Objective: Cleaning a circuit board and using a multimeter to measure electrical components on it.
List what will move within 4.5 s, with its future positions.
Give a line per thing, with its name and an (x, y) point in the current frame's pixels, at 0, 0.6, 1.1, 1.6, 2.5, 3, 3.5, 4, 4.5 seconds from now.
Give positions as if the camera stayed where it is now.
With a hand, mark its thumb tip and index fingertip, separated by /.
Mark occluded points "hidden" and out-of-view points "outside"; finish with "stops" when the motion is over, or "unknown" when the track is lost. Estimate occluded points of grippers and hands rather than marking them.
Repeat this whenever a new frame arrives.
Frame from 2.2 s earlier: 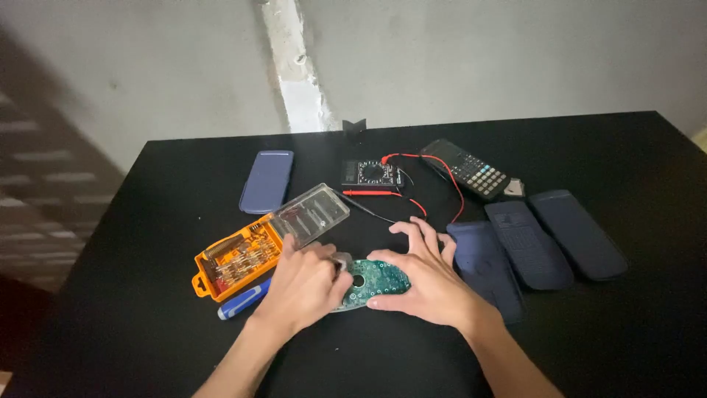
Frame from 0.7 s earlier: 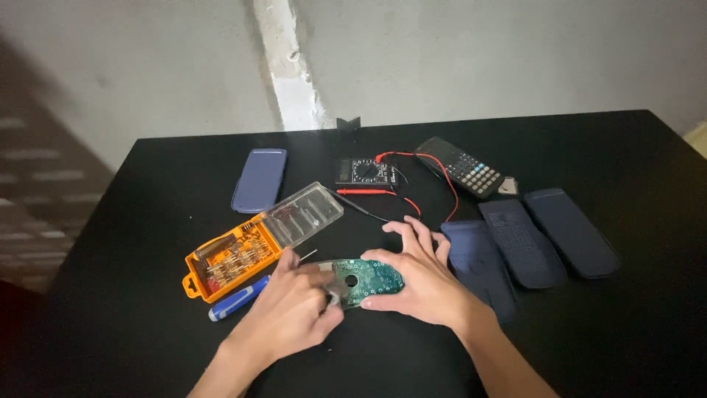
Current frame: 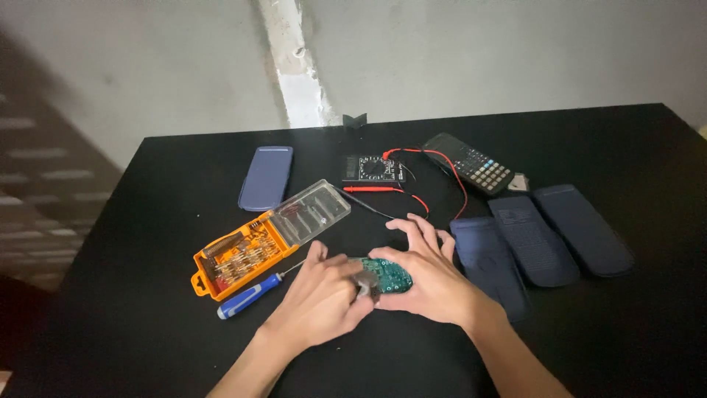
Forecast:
opened calculator with green circuit board: (373, 276) (383, 276) (386, 275) (364, 277) (376, 273) (360, 277) (374, 272) (373, 270) (359, 275)
small gray cleaning cloth: (366, 281) (369, 276) (370, 277) (354, 292) (360, 276) (330, 268) (352, 270) (352, 274) (326, 268)
left hand: (373, 291)/(345, 301) (374, 288)/(348, 298) (374, 291)/(348, 297) (355, 299)/(334, 316) (369, 284)/(344, 299) (332, 274)/(313, 294) (358, 277)/(335, 289) (360, 282)/(330, 298) (332, 274)/(308, 299)

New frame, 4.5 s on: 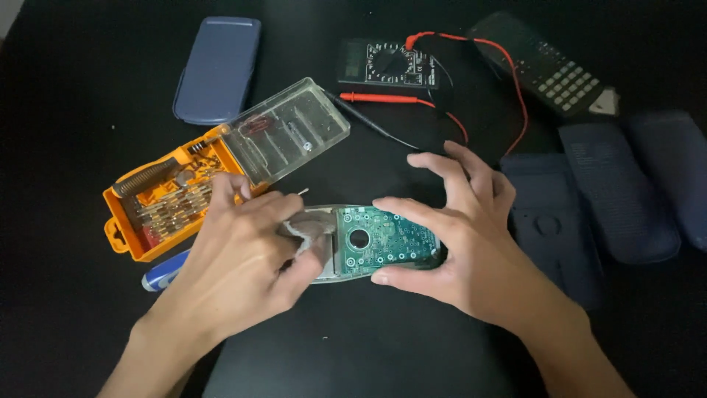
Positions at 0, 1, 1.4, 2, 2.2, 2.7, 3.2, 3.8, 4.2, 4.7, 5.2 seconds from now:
opened calculator with green circuit board: (362, 242) (367, 242) (366, 241) (389, 241) (390, 242) (391, 242) (368, 243) (387, 243) (383, 246) (400, 256) (391, 243)
small gray cleaning cloth: (312, 231) (329, 243) (329, 241) (364, 232) (365, 229) (368, 229) (332, 235) (357, 229) (356, 224) (380, 234) (400, 273)
left hand: (321, 245)/(284, 274) (339, 263)/(300, 285) (343, 260)/(305, 278) (373, 252)/(346, 260) (376, 251)/(342, 260) (380, 249)/(344, 251) (339, 260)/(304, 273) (365, 249)/(346, 249) (369, 239)/(348, 243) (390, 249)/(340, 269) (401, 294)/(370, 301)
right hand: (380, 282)/(377, 212) (384, 287)/(381, 246) (415, 281)/(405, 209) (416, 278)/(414, 219) (417, 278)/(413, 215) (414, 276)/(411, 216) (413, 277)/(414, 217) (418, 281)/(417, 216) (427, 296)/(426, 208) (422, 293)/(418, 230) (413, 306)/(404, 244)

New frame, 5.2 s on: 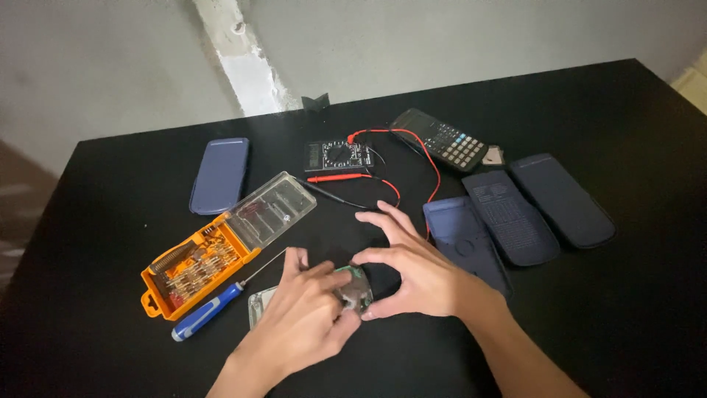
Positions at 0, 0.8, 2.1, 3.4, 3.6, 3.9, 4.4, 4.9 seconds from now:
opened calculator with green circuit board: (347, 273) (339, 291) (348, 269) (346, 272) (350, 301) (354, 300) (340, 302) (319, 312)
small gray cleaning cloth: (355, 293) (337, 318) (362, 293) (359, 294) (338, 275) (340, 289) (320, 294) (296, 281)
left hand: (356, 307)/(337, 318) (340, 337)/(321, 338) (369, 313)/(335, 316) (362, 317)/(335, 325) (342, 286)/(328, 293) (339, 299)/(332, 307) (315, 306)/(326, 308) (301, 289)/(287, 314)
right hand: (369, 317)/(356, 273) (378, 322)/(354, 270) (376, 315)/(357, 270) (371, 314)/(354, 267) (370, 315)/(355, 269) (369, 316)/(355, 271) (368, 317)/(353, 273) (357, 323)/(340, 265)

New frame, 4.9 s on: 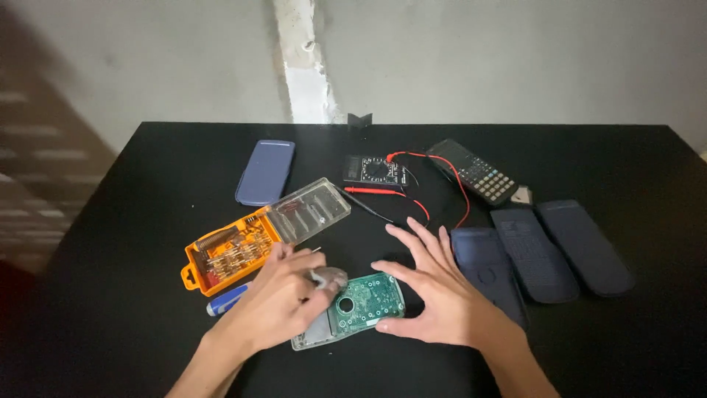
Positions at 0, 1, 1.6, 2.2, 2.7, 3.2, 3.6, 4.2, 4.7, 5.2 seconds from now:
opened calculator with green circuit board: (349, 308) (353, 304) (359, 292) (364, 271) (364, 271) (369, 276) (369, 277) (367, 277) (372, 278) (376, 273)
small gray cleaning cloth: (329, 277) (332, 287) (302, 265) (355, 297) (328, 267) (346, 265) (327, 260) (338, 300) (353, 283) (371, 292)
left hand: (334, 285)/(315, 307) (335, 297)/(321, 307) (314, 267)/(285, 303) (352, 286)/(322, 328) (344, 274)/(334, 310) (350, 278)/(322, 294) (336, 270)/(320, 290) (343, 314)/(319, 326) (356, 294)/(330, 306) (377, 305)/(346, 315)
right hand: (379, 326)/(371, 271) (382, 324)/(377, 277) (388, 312)/(386, 271) (361, 300)/(363, 290) (369, 293)/(379, 237) (385, 299)/(381, 265) (386, 300)/(380, 256) (385, 301)/(384, 260) stops

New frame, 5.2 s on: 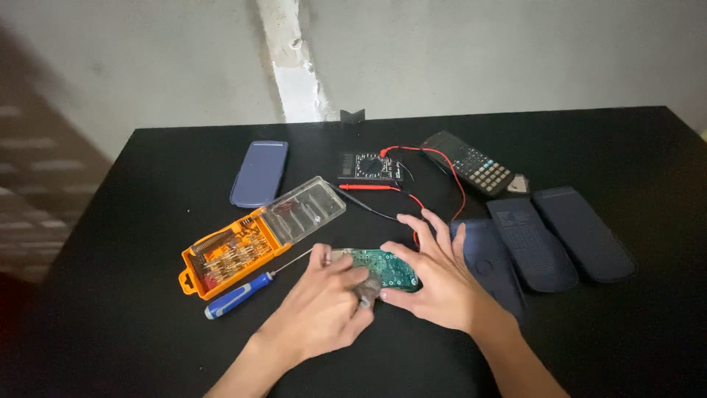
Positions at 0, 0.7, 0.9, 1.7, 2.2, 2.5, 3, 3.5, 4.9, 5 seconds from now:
opened calculator with green circuit board: (371, 270) (357, 291) (358, 292) (369, 286) (366, 289) (391, 288) (362, 277) (361, 276) (383, 290) (381, 291)
small gray cleaning cloth: (368, 289) (330, 270) (342, 267) (354, 271) (351, 274) (382, 275) (364, 300) (378, 305) (374, 279) (370, 272)
left hand: (375, 302)/(344, 312) (340, 275)/(313, 303) (347, 271)/(329, 294) (353, 278)/(333, 300) (352, 282)/(326, 302) (384, 292)/(367, 303) (367, 312)/(344, 330) (382, 324)/(353, 334) (374, 299)/(374, 286) (376, 288)/(358, 290)
right hand: (385, 297)/(382, 255) (376, 315)/(370, 267) (377, 318)/(370, 266) (376, 316)/(371, 267) (395, 310)/(387, 266) (396, 311)/(388, 263) (396, 311)/(387, 267) stops

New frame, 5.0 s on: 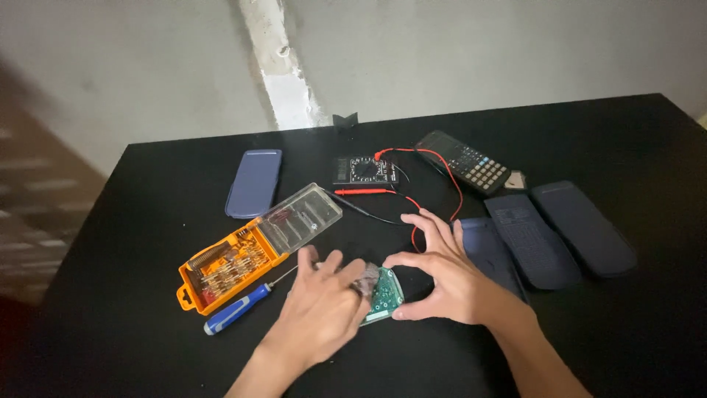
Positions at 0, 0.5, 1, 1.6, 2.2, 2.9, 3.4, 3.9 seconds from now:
opened calculator with green circuit board: (378, 298) (384, 300) (363, 284) (354, 296) (350, 301) (363, 272) stops
small gray cleaning cloth: (367, 279) (377, 279) (382, 306) (371, 322) (331, 283) (333, 288) (374, 304) (348, 286)
left hand: (373, 295)/(355, 297) (383, 295)/(370, 288) (385, 327)/(361, 332) (378, 350)/(361, 344) (335, 300)/(308, 318) (338, 309)/(319, 308) (382, 324)/(364, 324) (357, 304)/(343, 299)
right hand: (396, 318)/(385, 275) (396, 318)/(383, 268) (395, 318)/(383, 271) (395, 318)/(383, 273) (385, 322)/(375, 273) (393, 302)/(400, 263) (396, 302)/(401, 262) (418, 305)/(404, 261)

